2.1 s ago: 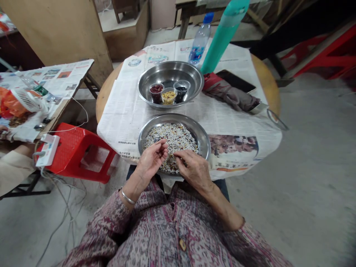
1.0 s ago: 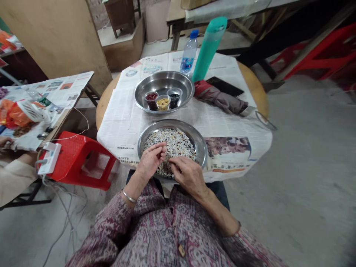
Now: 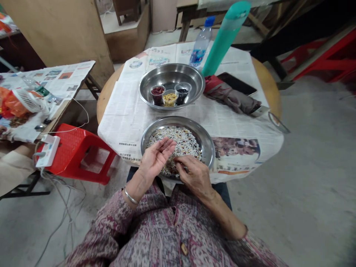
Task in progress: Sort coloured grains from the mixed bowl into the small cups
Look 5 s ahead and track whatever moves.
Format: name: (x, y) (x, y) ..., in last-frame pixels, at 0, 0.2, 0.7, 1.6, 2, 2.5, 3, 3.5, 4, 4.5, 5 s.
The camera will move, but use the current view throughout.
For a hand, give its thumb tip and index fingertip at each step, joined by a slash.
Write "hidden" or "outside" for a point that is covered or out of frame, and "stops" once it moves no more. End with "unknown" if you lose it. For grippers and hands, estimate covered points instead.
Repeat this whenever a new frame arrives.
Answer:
left hand: (161, 141)/(167, 137) (167, 147)/(169, 137) (166, 143)/(166, 130) (166, 145)/(168, 134) (172, 153)/(172, 142) (173, 154)/(175, 142) (163, 152)/(166, 144) (137, 155)/(137, 149) (137, 156)/(137, 151) (139, 157)/(138, 153) (141, 158)/(140, 152)

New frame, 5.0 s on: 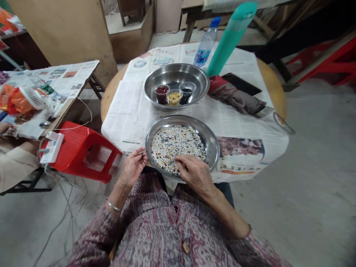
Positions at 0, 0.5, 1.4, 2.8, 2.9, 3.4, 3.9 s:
left hand: (144, 155)/(144, 149) (145, 153)/(148, 143) (143, 145)/(142, 144) (170, 74)/(176, 74) (170, 80)/(176, 81) (153, 134)/(154, 129) (151, 140)/(155, 135)

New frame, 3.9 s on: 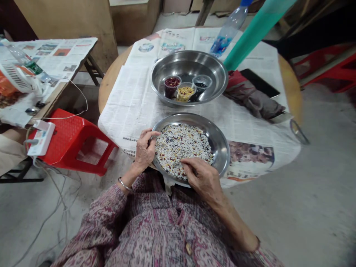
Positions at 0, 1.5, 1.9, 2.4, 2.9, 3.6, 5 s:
shallow steel bowl of mixed grains: (190, 150) (190, 148) (191, 148) (191, 149) (190, 149) (184, 143) (185, 142)
left hand: (155, 139)/(161, 135) (154, 139)/(160, 138) (154, 138)/(161, 137) (153, 138)/(160, 137) (154, 138)/(160, 138) (148, 138)/(154, 138) (182, 148)/(182, 148)
right hand: (184, 164)/(179, 163) (167, 140)/(162, 139) (172, 157)/(168, 162) (173, 133)/(168, 128) (182, 152)/(175, 158) (189, 151)/(185, 153) (196, 153)/(192, 153)

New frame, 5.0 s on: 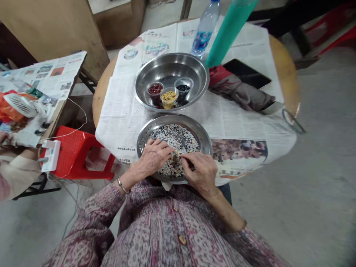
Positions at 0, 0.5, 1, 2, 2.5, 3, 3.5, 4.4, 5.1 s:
left hand: (171, 154)/(173, 153) (166, 151)/(165, 154) (168, 159)/(173, 159) (168, 160)/(175, 160) (166, 159)/(172, 160) (171, 157)/(176, 158) (175, 156)/(179, 160) (178, 155)/(180, 158) (171, 147)/(174, 148)

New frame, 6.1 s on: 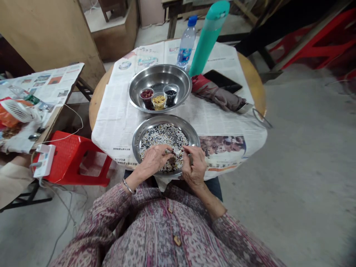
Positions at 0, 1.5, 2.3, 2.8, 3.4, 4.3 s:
left hand: (173, 155)/(173, 151) (170, 150)/(171, 148) (170, 149)/(171, 149) (174, 151)/(175, 151) (175, 151)/(178, 152) (170, 146)/(175, 148)
right hand: (186, 154)/(182, 148) (183, 155)/(177, 154) stops

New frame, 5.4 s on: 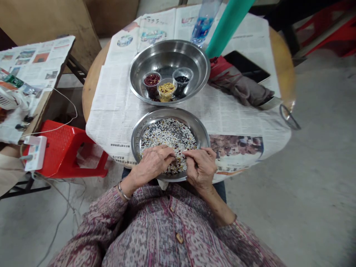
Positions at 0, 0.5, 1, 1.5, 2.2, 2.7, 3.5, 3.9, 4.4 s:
left hand: (174, 157)/(174, 159) (169, 162)/(172, 162) (169, 162)/(171, 163) (169, 158)/(171, 156) (158, 154)/(162, 153) (165, 136)/(169, 134) (155, 126)/(156, 125) (154, 133)/(155, 127) (168, 143)/(175, 140)

